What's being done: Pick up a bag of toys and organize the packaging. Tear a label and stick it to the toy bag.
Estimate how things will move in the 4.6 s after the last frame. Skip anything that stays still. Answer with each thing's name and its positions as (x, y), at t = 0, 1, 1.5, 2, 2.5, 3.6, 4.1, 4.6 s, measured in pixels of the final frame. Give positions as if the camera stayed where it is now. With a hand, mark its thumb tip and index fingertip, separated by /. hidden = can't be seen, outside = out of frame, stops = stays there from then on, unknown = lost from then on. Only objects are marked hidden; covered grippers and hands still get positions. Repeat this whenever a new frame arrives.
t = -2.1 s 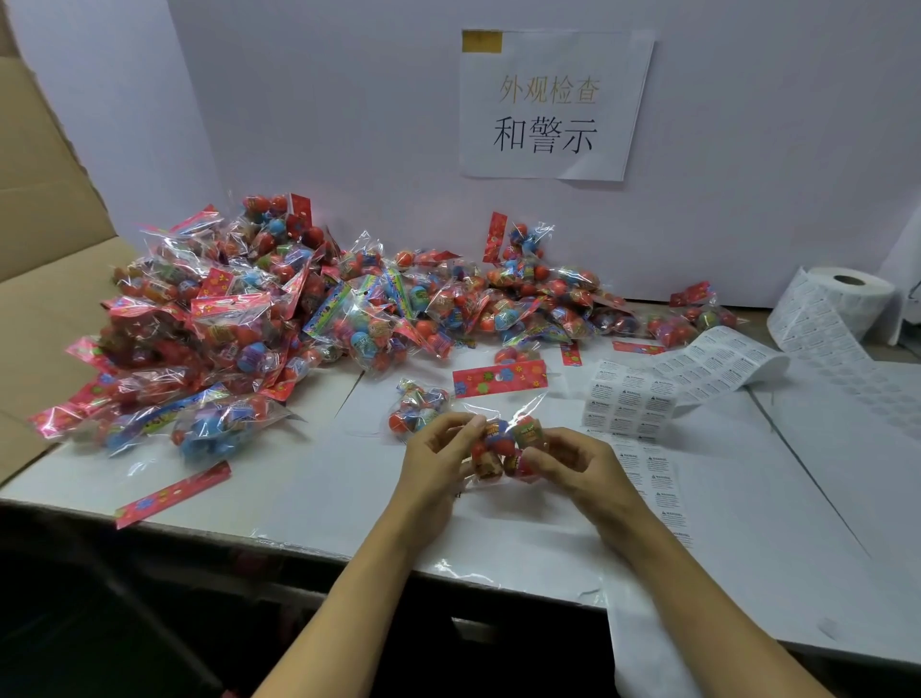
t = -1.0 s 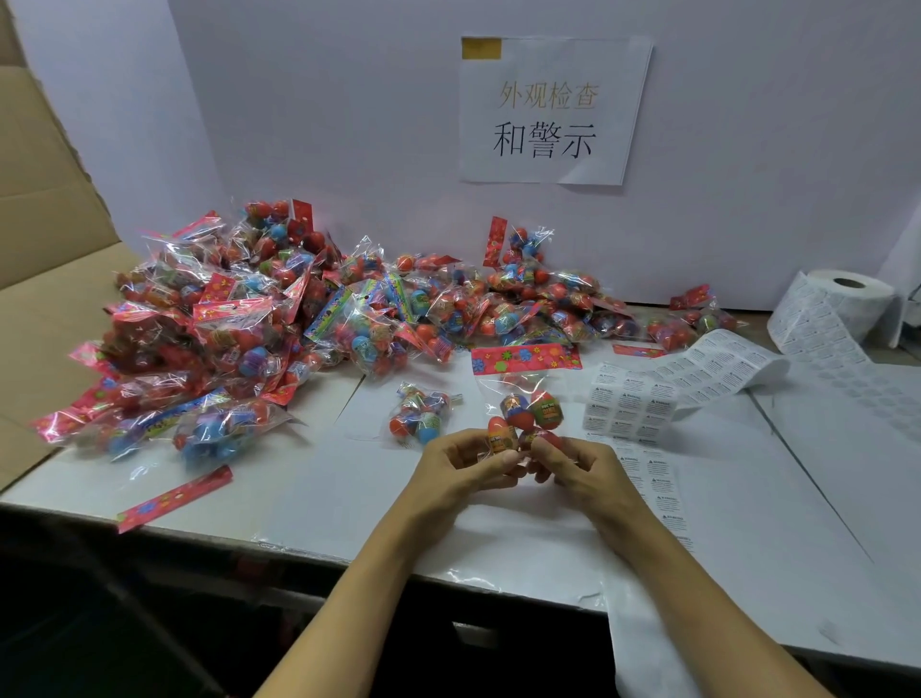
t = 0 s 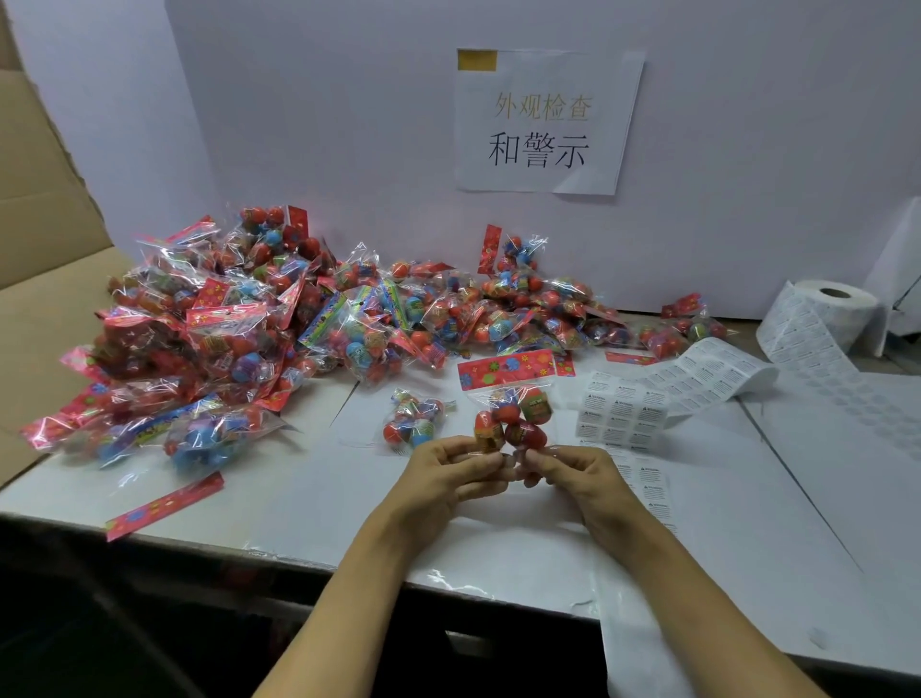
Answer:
toy bag with red header: (511, 410) (515, 439) (520, 428) (521, 445) (525, 477) (530, 426) (558, 439) (558, 439)
left hand: (505, 458)/(508, 448) (485, 450)/(486, 445) (490, 455)/(477, 457) (490, 431)/(487, 432) (501, 453)/(499, 468) (585, 568)/(600, 532) (584, 552)/(588, 531) (611, 548)/(576, 515)
right hand: (529, 453)/(514, 465) (547, 452)/(549, 452) (522, 456)/(528, 451) (541, 478)/(518, 437) (521, 458)/(513, 452) (555, 435)/(566, 408) (721, 377)/(698, 365) (702, 501)/(708, 477)

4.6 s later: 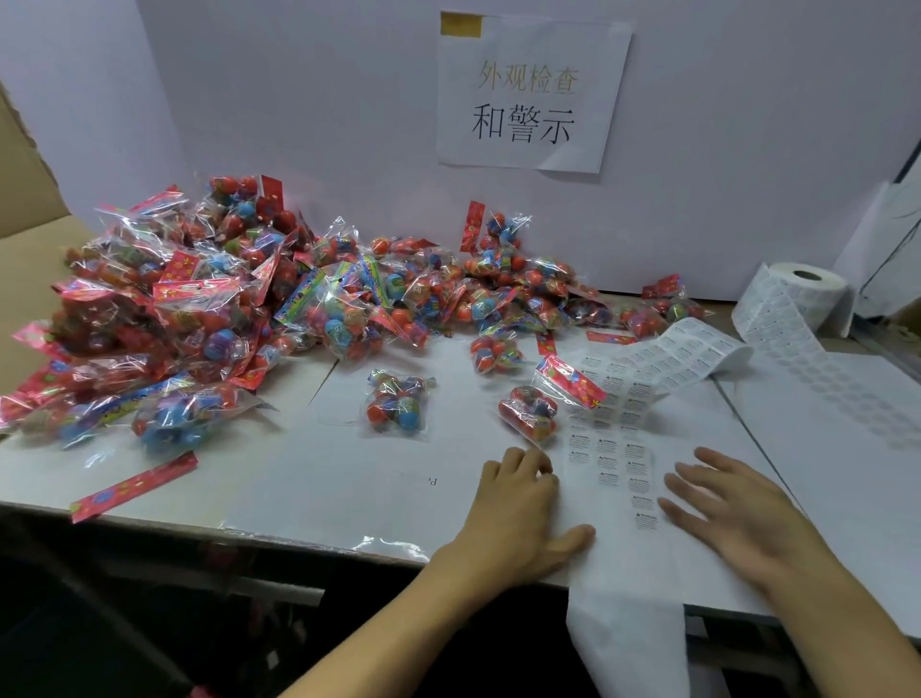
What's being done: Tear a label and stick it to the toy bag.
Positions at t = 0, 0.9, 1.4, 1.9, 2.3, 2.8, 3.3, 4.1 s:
toy bag with red header: (544, 403) (544, 403) (544, 403) (544, 403) (544, 403) (544, 403) (536, 398) (514, 450)
long white label strip: (612, 429) (638, 450) (629, 460) (628, 459) (630, 441) stops
small white label: hidden hidden (621, 498) (645, 488) (635, 464) (596, 458) (594, 435) hidden
left hand: (589, 521)/(555, 489) (633, 501)/(632, 486) (629, 517)/(621, 518) (615, 516)/(600, 472) (634, 489)/(638, 473) (572, 440)/(597, 462) (519, 434)/(530, 406) (506, 423)/(509, 429)
right hand: (677, 474)/(683, 452) (638, 484)/(649, 475) (631, 510)/(628, 501) (646, 494)/(646, 504) (649, 466)/(648, 471) (604, 463)/(599, 457) (591, 438)/(655, 383) (529, 443)/(584, 375)

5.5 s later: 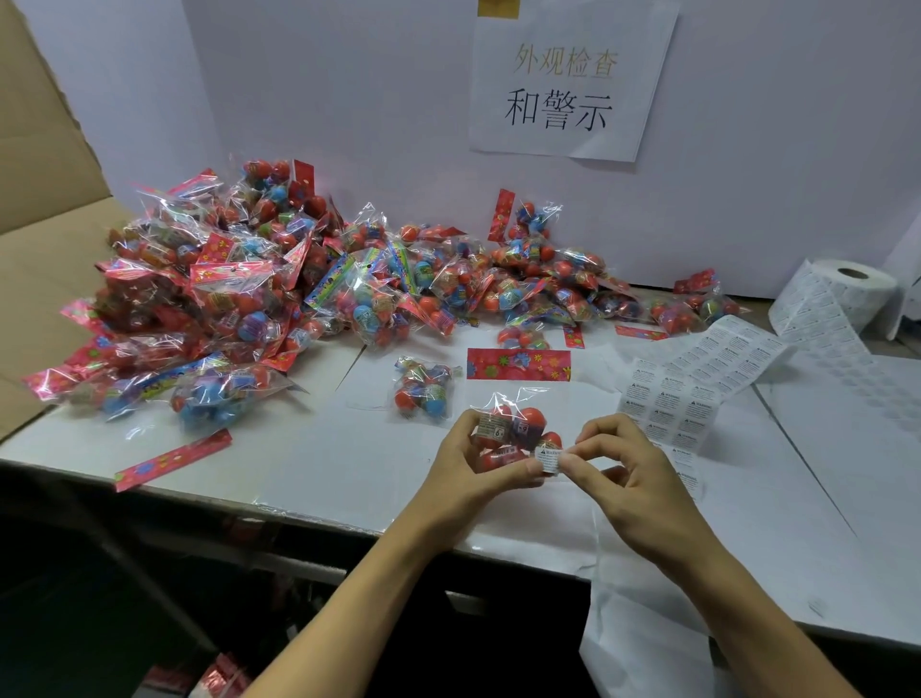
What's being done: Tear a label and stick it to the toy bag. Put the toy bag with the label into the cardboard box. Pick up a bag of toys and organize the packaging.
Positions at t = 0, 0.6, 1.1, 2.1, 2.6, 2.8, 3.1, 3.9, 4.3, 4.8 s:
toy bag with red header: (514, 417) (509, 418) (508, 423) (545, 441) (615, 442) (689, 527) outside hidden hidden hidden
small white label: (548, 459) (542, 457) (543, 462) (557, 487) (634, 481) (734, 567) hidden hidden hidden hidden
left hand: (543, 458)/(519, 418) (537, 461)/(513, 415) (535, 447)/(512, 419) (549, 452)/(531, 428) (553, 432)/(541, 424) (604, 470)/(604, 473) (598, 491)/(599, 487) (542, 432)/(551, 432) (439, 387)/(431, 378) (444, 401)/(432, 377)
right hand: (556, 457)/(558, 468) (578, 438)/(582, 433) (553, 449)/(543, 458) (562, 451)/(555, 440) (620, 451)/(620, 462) (702, 513)/(711, 520) outside (531, 380)/(521, 396) (530, 410)/(522, 429) (534, 408)/(523, 422)

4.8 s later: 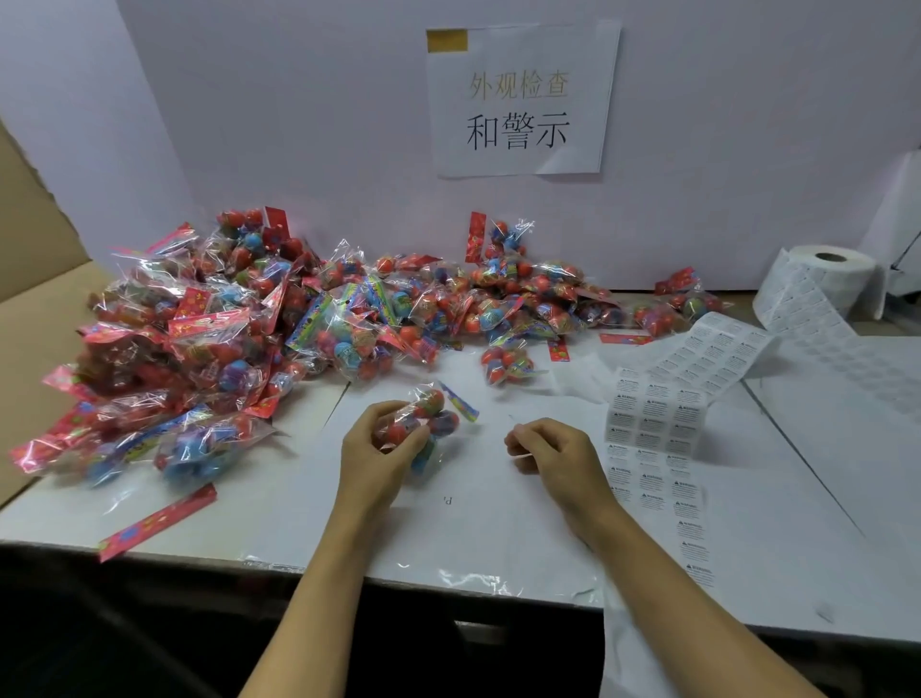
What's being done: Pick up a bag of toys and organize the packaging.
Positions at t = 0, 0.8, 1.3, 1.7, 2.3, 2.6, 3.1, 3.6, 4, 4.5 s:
toy bag with blue-green header: (423, 422) (497, 451) (500, 470) (504, 477) (501, 470) (513, 457) (489, 417) (485, 415) (495, 415) (501, 391)
left hand: (428, 431)/(413, 409) (466, 425)/(472, 434) (483, 437)/(487, 444) (494, 454)/(490, 450) (489, 443)/(483, 434) (489, 435)/(477, 418) (474, 435)/(470, 422) (471, 438)/(462, 421) (483, 450)/(489, 426) (484, 440)/(470, 416)
right hand: (519, 430)/(508, 445) (525, 418)/(516, 423) (505, 422)/(495, 436) (501, 435)/(495, 449) (505, 437)/(497, 443) (516, 422)/(507, 433) (505, 429)/(513, 409) (508, 437)/(533, 416) (488, 458)/(496, 417) (518, 429)/(510, 411)

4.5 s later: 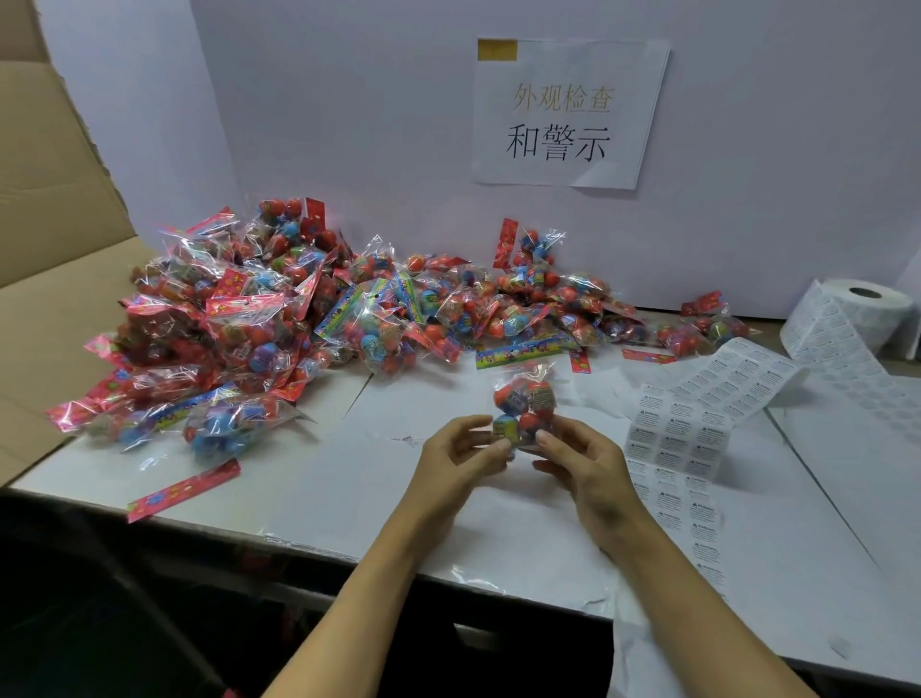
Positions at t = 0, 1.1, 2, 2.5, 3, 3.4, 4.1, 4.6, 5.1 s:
toy bag with blue-green header: (524, 396) (521, 400) (512, 408) (508, 404) (514, 392) (511, 389) (493, 447) (510, 477) (510, 482)
left hand: (505, 442)/(491, 418) (509, 443)/(499, 422) (514, 453)/(509, 441) (494, 450)/(497, 431) (486, 432)/(480, 413) (479, 436)/(481, 415) (489, 419)/(499, 424) (506, 436)/(510, 444) (502, 448)/(502, 457)
right hand: (538, 434)/(532, 416) (536, 435)/(526, 417) (517, 448)/(524, 475) (531, 436)/(516, 441) (537, 434)/(538, 442) (557, 430)/(542, 431) (520, 452)/(516, 447) (526, 440)/(520, 457) (524, 442)/(521, 463)

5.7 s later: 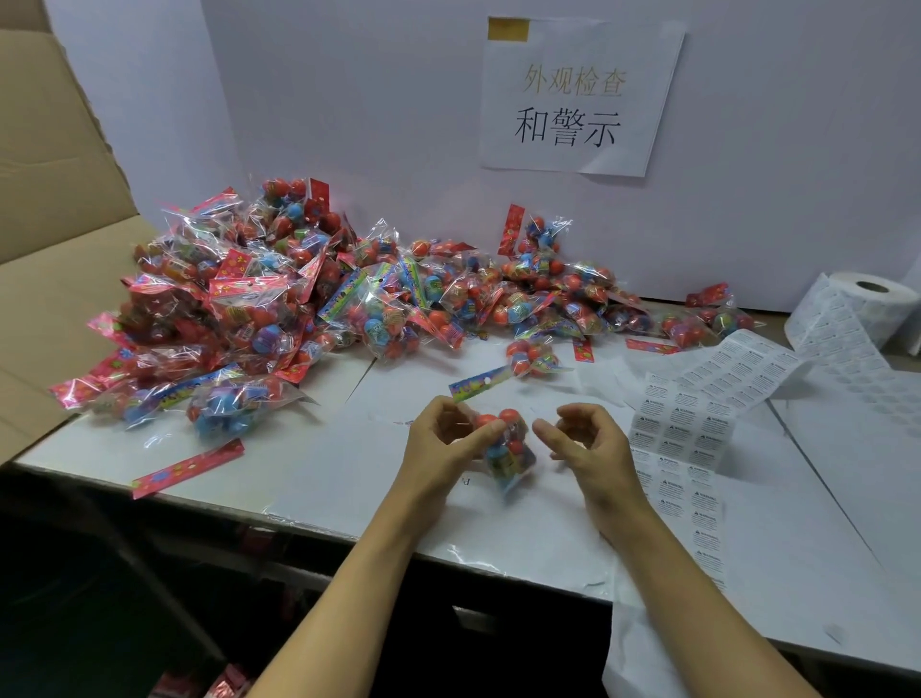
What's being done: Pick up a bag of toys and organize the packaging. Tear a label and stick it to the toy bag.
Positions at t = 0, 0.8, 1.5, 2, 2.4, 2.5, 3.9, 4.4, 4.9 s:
toy bag with blue-green header: (499, 436) (518, 447) (504, 440) stops
long white label strip: (676, 456) (676, 456) (676, 456) (676, 456) (667, 464) (666, 461) (650, 440) stops
small white label: hidden hidden hidden hidden (698, 483) (698, 476) (740, 456) (599, 463) (597, 383)
left hand: (503, 425)/(482, 423) (496, 421)/(481, 391) (597, 563)/(617, 527) (646, 573)/(605, 543) (628, 503)/(622, 484) (634, 492)/(615, 465) (668, 525)/(634, 428) (582, 452)/(600, 474) (488, 395)/(454, 418)
right hand: (534, 421)/(550, 413) (536, 416)/(521, 437) (626, 382)/(579, 390) (743, 327)/(678, 328) (740, 438)/(720, 431) (709, 470)/(699, 462) (764, 457)/(758, 474) (588, 471)/(595, 451) (600, 390)/(593, 384)

